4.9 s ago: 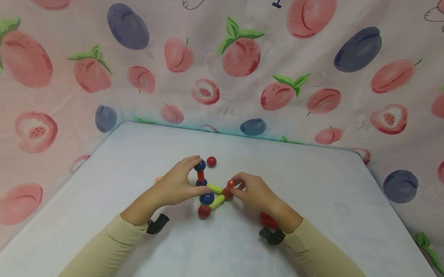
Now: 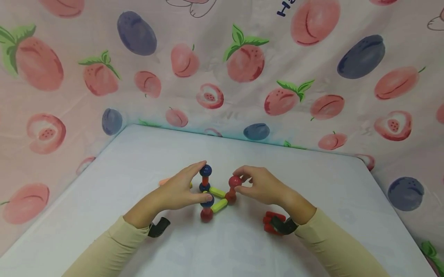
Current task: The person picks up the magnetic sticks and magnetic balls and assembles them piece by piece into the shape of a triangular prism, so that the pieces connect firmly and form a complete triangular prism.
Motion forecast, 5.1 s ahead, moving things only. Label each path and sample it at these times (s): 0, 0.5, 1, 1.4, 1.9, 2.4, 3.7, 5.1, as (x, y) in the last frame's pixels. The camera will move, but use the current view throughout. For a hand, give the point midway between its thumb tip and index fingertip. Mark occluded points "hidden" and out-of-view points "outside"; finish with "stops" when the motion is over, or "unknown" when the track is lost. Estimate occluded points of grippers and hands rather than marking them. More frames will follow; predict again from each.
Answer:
magnetic stick-and-ball structure: (214, 195) (215, 196) (217, 195) (221, 190) stops
long yellow magnetic stick: hidden (186, 185) (186, 185) (186, 185) (186, 185) (186, 185) (183, 195) (202, 196)
left hand: (210, 178) (211, 183) (210, 198) (209, 184) (209, 179) (193, 180) (184, 193) (207, 197)

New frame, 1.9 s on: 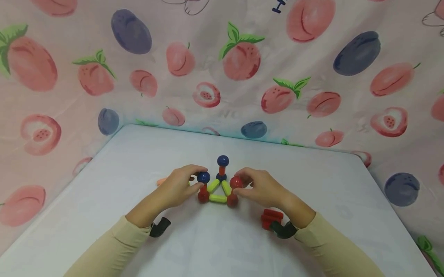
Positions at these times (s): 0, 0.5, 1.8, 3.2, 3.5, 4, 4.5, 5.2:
long yellow magnetic stick: (183, 184) (183, 184) (180, 194) (199, 195) (207, 197) (216, 195) (221, 192) (222, 192)
left hand: (207, 178) (191, 179) (182, 192) (205, 196) (212, 197) (219, 195) (222, 192) (222, 193)

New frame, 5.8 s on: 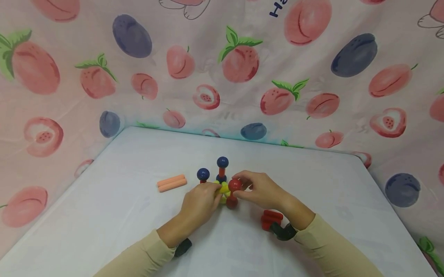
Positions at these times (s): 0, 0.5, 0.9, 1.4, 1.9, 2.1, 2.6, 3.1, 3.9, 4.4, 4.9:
red magnetic ball: (235, 185) (235, 185) (235, 185) (235, 184) (235, 184) (235, 184) (234, 184) (235, 181) (238, 175) stops
left hand: (223, 192) (210, 173) (208, 176) (207, 181) (207, 182) (208, 180) (207, 179) (207, 184) (215, 189) (211, 183) (216, 158)
right hand: (232, 187) (233, 187) (233, 186) (233, 186) (233, 186) (233, 186) (233, 184) (235, 181) (237, 176) stops

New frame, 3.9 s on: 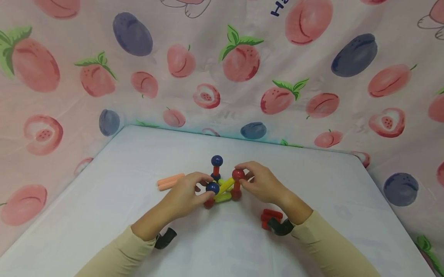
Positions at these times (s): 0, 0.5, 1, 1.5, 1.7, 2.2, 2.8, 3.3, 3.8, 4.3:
magnetic stick-and-ball structure: (221, 187) (221, 187) (222, 186) (222, 186) (223, 185) (224, 187) (225, 186) (230, 189) stops
red magnetic ball: (238, 174) (239, 176) (238, 175) (239, 173) (239, 170) (238, 166) stops
long yellow magnetic stick: (225, 185) (224, 187) (224, 187) (225, 186) (228, 185) (231, 182) (233, 182) (238, 184) stops
left hand: (215, 188) (212, 182) (216, 157) (220, 158) (217, 162) (214, 171) (214, 168) (219, 179) stops
right hand: (237, 175) (238, 175) (236, 175) (237, 173) (239, 170) (239, 165) (238, 165) (241, 163) (243, 180) (244, 188)

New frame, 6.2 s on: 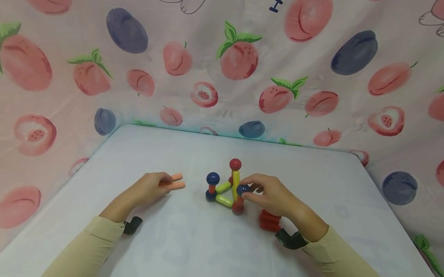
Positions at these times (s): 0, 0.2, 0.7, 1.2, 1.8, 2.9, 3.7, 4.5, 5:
long peach magnetic stick: (174, 187) (175, 190) (182, 192) (184, 192) (191, 177) (224, 177) (227, 185) (227, 189) (227, 190)
left hand: (174, 186) (175, 188) (188, 189) (192, 191) (201, 176) (235, 173) (236, 183) (234, 188) (235, 191)

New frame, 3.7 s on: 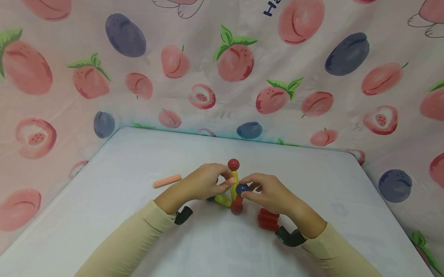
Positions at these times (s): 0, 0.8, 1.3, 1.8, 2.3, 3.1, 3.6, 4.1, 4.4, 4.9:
red magnetic ball: (234, 165) (234, 165) (234, 165) (234, 165) (234, 165) (234, 165) (233, 164) (223, 161) (216, 166) (215, 169)
long yellow magnetic stick: (234, 184) (234, 184) (234, 184) (234, 184) (234, 184) (234, 184) (234, 181) (230, 176) (227, 178) (226, 179)
long peach magnetic stick: (225, 185) (225, 188) (225, 190) (225, 191) (226, 191) (224, 192) (224, 192) (230, 188) (235, 186) (234, 189)
left hand: (234, 183) (232, 188) (233, 190) (233, 191) (233, 192) (229, 183) (217, 180) (222, 194) (231, 204) (229, 200)
right hand: (240, 189) (241, 189) (240, 190) (240, 190) (240, 190) (239, 190) (240, 188) (244, 180) (245, 174) (244, 174)

